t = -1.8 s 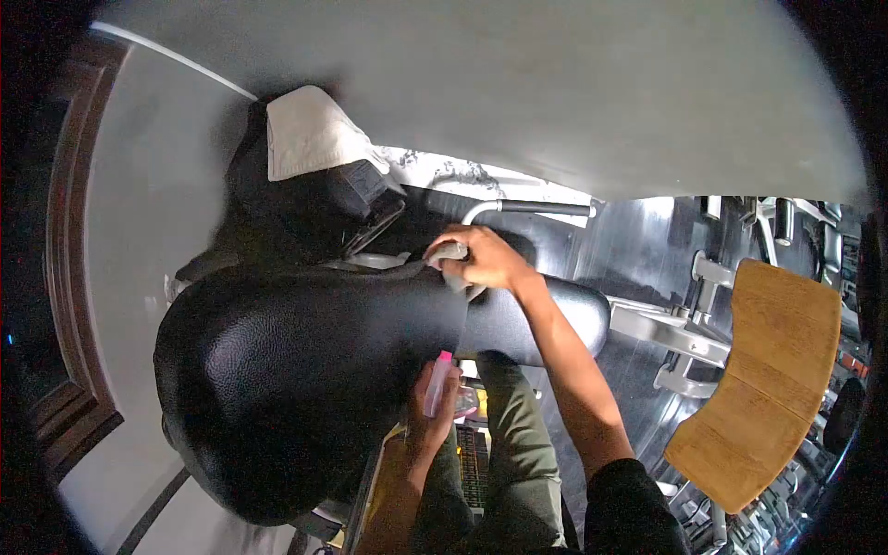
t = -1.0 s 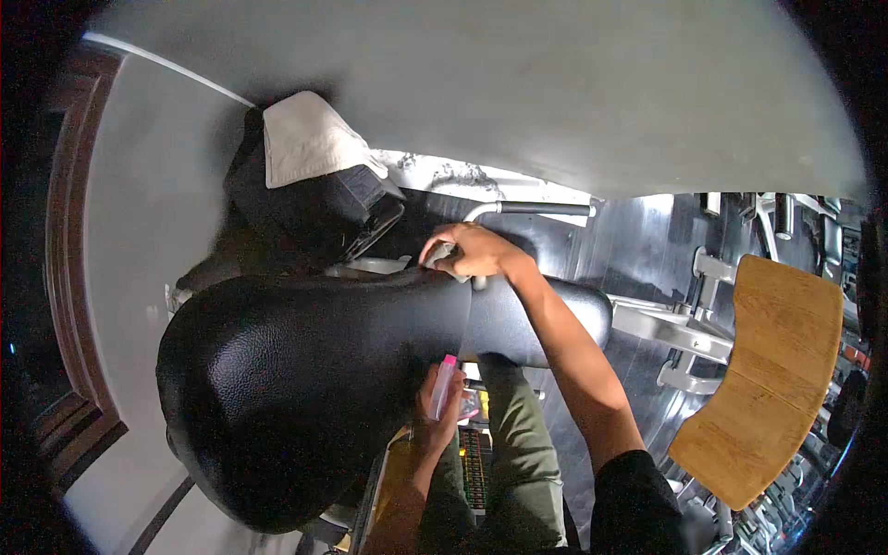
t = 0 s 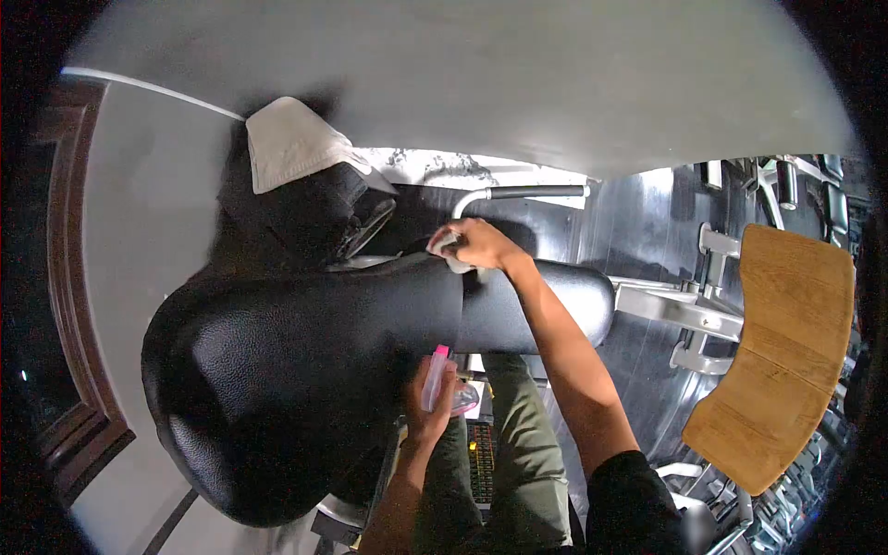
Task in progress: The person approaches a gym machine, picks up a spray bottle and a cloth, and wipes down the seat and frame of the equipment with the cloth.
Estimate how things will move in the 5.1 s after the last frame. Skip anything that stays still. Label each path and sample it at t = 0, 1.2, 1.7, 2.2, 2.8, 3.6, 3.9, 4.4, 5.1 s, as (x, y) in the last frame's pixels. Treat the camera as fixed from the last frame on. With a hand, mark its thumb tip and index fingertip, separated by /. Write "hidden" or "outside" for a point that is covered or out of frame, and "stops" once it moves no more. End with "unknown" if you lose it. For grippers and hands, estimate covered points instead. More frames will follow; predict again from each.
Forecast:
clear spray bottle with pink nozzle: (440, 383) (426, 417) (423, 424) (421, 427) (417, 431) (415, 431) (413, 432) stops
small grey cleaning cloth: (452, 253) (451, 294) (452, 304) (457, 310) (462, 307) (448, 348) (454, 337) (454, 354) (443, 382)
left hand: (450, 367)/(449, 369) (438, 406)/(441, 402) (435, 414)/(437, 408) (433, 417)/(434, 416) (433, 422)/(433, 413) (432, 423)/(432, 419) (429, 425)/(429, 421) (422, 425)/(425, 422) (425, 432)/(424, 426)
right hand: (448, 251)/(438, 243) (447, 298)/(445, 277) (448, 308)/(451, 291) (452, 310)/(455, 295) (460, 303)/(464, 292) (444, 349)/(445, 332) (448, 342)/(452, 326) (448, 354)/(452, 341) (436, 384)/(439, 370)

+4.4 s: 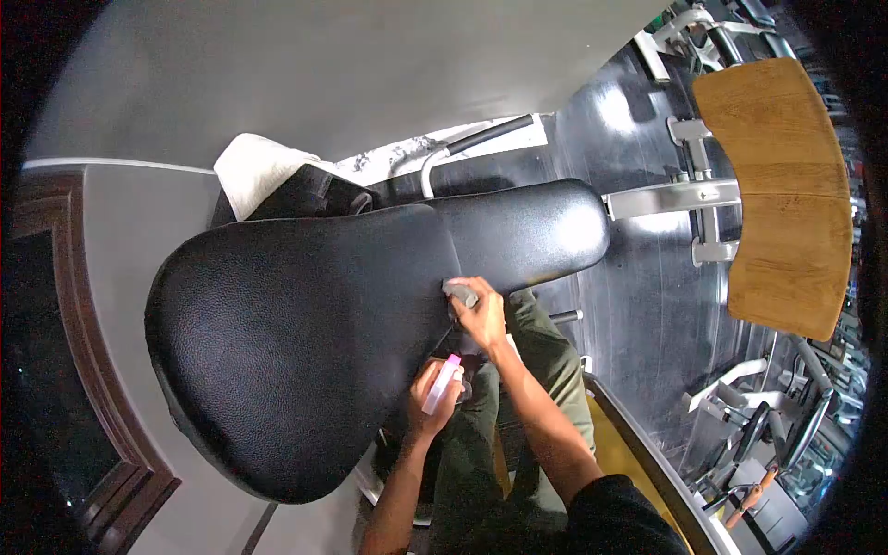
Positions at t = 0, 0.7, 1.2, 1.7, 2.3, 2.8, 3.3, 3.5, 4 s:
clear spray bottle with pink nozzle: (443, 386) (441, 388) (436, 392) (436, 390) (469, 352) (470, 353) (458, 366) stops
small grey cleaning cloth: (461, 294) (460, 326) (465, 332) (450, 343) (503, 308) (498, 296) (461, 299) (469, 271) (470, 292)
left hand: (453, 375)/(456, 372) (456, 377)/(455, 375) (452, 381)/(449, 379) (453, 379)/(450, 378) (464, 319)/(466, 325) (465, 324)/(465, 326) (468, 348)/(467, 355) (467, 347)/(468, 354) (470, 354)/(467, 360)
right hand: (455, 297)/(454, 282) (454, 330)/(452, 314) (459, 327)/(460, 322) (454, 329)/(438, 332) (505, 294)/(504, 288) (496, 290)/(498, 282) (461, 306)/(456, 289) (465, 273)/(467, 260) (468, 284)/(468, 275)

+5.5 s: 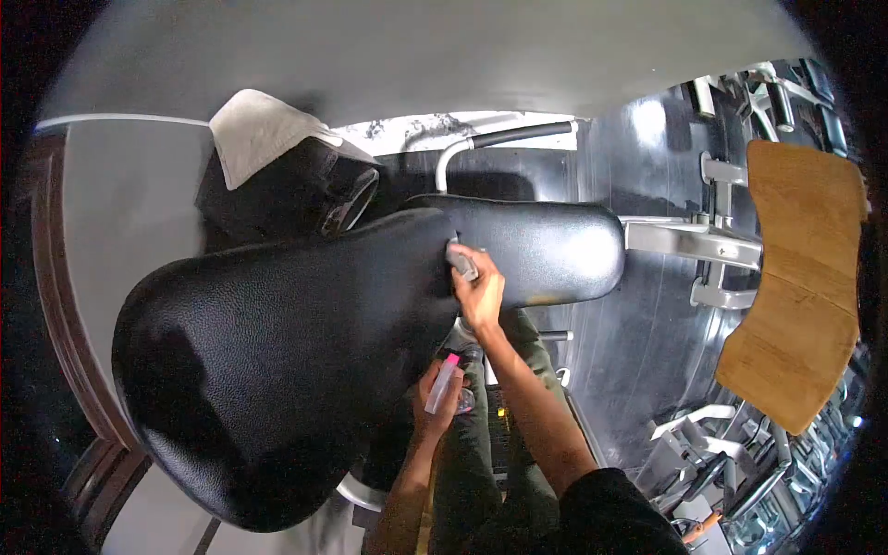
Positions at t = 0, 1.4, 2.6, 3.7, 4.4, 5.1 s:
clear spray bottle with pink nozzle: (444, 387) (457, 349) (457, 350) (436, 401) (378, 499) (332, 520)
small grey cleaning cloth: (462, 262) (465, 232) (442, 204) (457, 336) (455, 387) (494, 484)
left hand: (461, 371)/(459, 376) (470, 329)/(472, 335) (468, 332)/(468, 334) (451, 387)/(454, 386) (388, 491)/(393, 480) (320, 513)/(328, 495)
right hand: (459, 269)/(458, 248) (464, 227)/(461, 216) (439, 198)/(428, 199) (460, 325)/(444, 325) (452, 360)/(434, 357) (499, 495)/(472, 448)

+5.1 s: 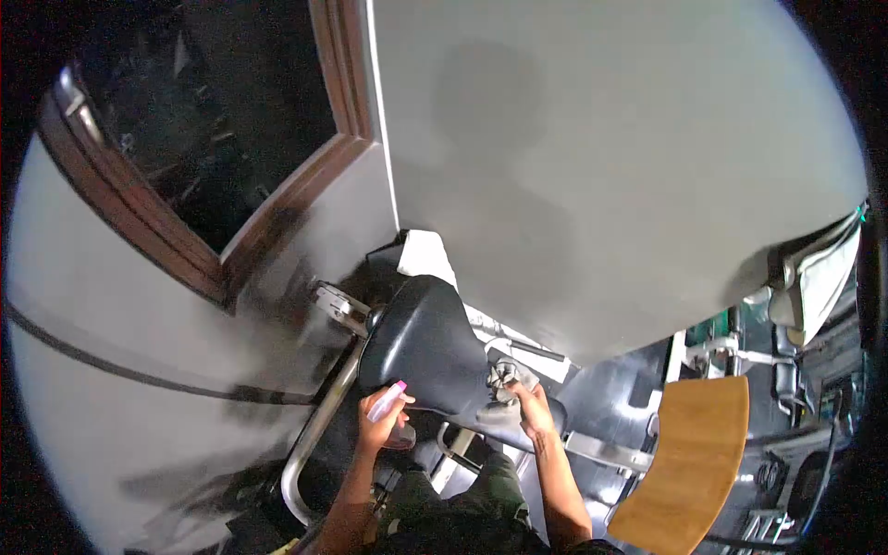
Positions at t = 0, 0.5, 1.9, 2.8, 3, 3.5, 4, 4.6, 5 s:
clear spray bottle with pink nozzle: (391, 412) (444, 433) (493, 462) (494, 431) stops
small grey cleaning cloth: (505, 390) (564, 361) (554, 455) (527, 437) (520, 406) (493, 389) (498, 385) (503, 392) (491, 395)
left hand: (401, 398)/(406, 396) (449, 411)/(449, 411) (498, 445)/(499, 448) (488, 404)/(487, 401) (483, 403)/(484, 404) (471, 405)/(484, 406) stops
right hand: (509, 388)/(506, 373) (569, 346)/(558, 344) (551, 455)/(549, 447) (530, 435)/(532, 427) (517, 407)/(521, 398) (501, 395)/(497, 385) (502, 388)/(499, 380) (503, 393)/(499, 385) (496, 399)/(492, 390)

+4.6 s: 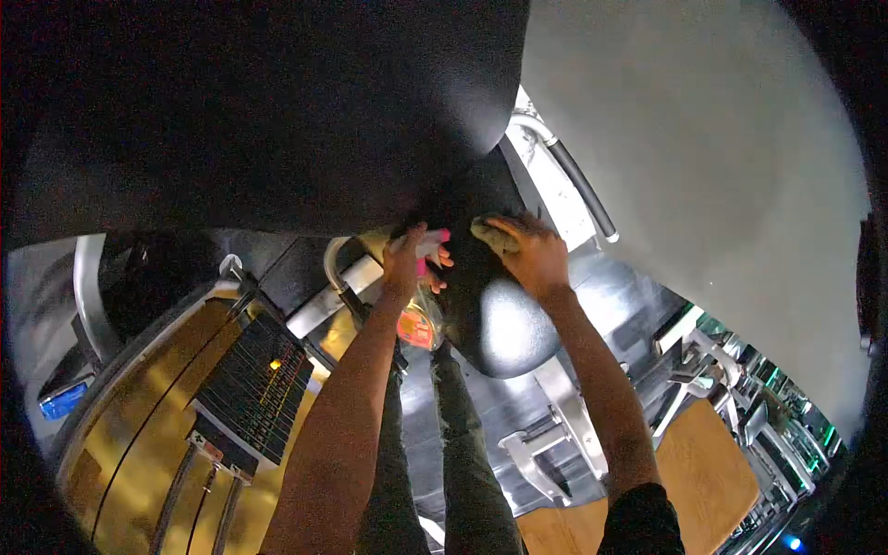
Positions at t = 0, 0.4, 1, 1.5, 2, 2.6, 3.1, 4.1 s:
clear spray bottle with pink nozzle: (420, 297) (421, 299) (375, 330) (340, 347) (328, 349) (292, 333) (287, 328) (280, 332)
small grey cleaning cloth: (493, 234) (465, 223) (431, 268) (419, 266) (395, 256) (365, 235) (321, 166) (373, 239)
left hand: (417, 223)/(442, 237) (418, 226)/(441, 237) (335, 270)/(370, 262) (306, 294)/(342, 296) (302, 304)/(336, 315) (273, 292)/(300, 295) (270, 288)/(296, 296) (265, 292)/(290, 298)
right hand: (493, 237)/(494, 214) (470, 239)/(473, 215) (433, 273)/(433, 254) (422, 272)/(418, 250) (394, 265)/(398, 245) (369, 247)/(369, 224) (328, 183)/(322, 154) (379, 263)/(383, 230)

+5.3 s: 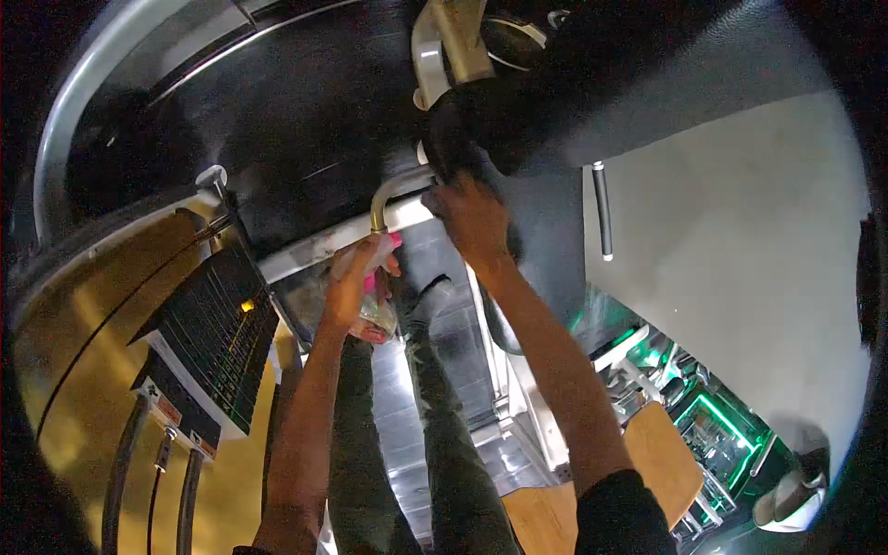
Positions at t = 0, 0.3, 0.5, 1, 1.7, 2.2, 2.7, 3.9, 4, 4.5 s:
clear spray bottle with pink nozzle: (376, 294) (357, 306) (341, 313) (344, 305) (378, 309) (416, 308) (445, 304) (491, 270) stops
small grey cleaning cloth: (437, 201) (417, 161) (439, 226) (450, 234) (465, 246) (502, 252) (512, 263) (549, 232) (554, 223) (565, 218)
left hand: (370, 237)/(392, 252) (346, 250)/(369, 262) (329, 261)/(356, 271) (332, 256)/(361, 262) (367, 256)/(393, 263) (403, 252)/(425, 257) (445, 247)/(458, 258) (517, 215)/(515, 231) (510, 210)/(511, 224) (513, 203)/(511, 221)
right hand: (450, 204)/(444, 195) (429, 181)/(431, 171) (448, 217)/(452, 210) (441, 190)/(446, 187) (468, 248)/(465, 235) (504, 258)/(507, 244) (512, 272)/(521, 256) (546, 236)/(558, 231) (550, 230)/(564, 221) (560, 219)/(571, 216)

